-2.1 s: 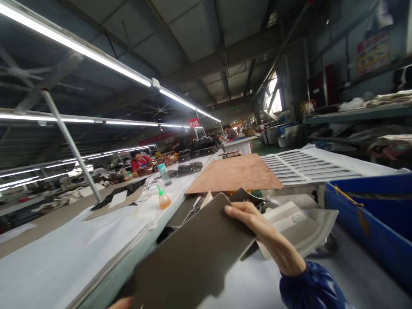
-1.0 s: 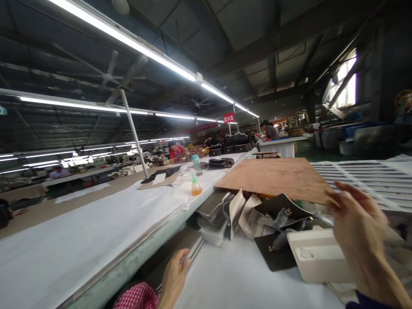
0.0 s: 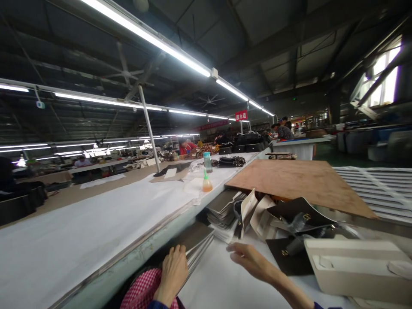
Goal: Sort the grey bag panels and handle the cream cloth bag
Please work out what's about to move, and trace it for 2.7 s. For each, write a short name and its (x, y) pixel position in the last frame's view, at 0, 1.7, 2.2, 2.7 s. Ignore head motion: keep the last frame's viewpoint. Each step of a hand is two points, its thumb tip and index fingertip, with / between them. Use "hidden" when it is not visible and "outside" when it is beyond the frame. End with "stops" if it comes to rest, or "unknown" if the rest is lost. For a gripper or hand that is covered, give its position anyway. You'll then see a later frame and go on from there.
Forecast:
dark grey bag panel: (190, 240) (205, 274) (201, 301) (214, 303)
cream cloth bag piece: (247, 210) hidden (215, 257) (210, 263)
right hand: (228, 254)/(226, 253) (221, 249)/(227, 266) (217, 290)/(234, 298) (224, 287)/(232, 294)

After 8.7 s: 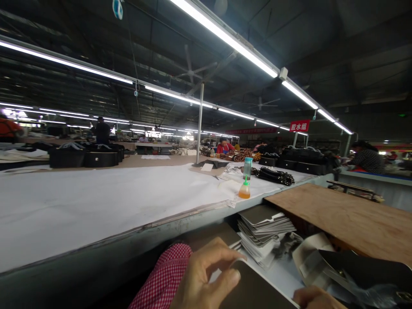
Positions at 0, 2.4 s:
left hand: (241, 271)/(250, 265) (255, 291)/(277, 297)

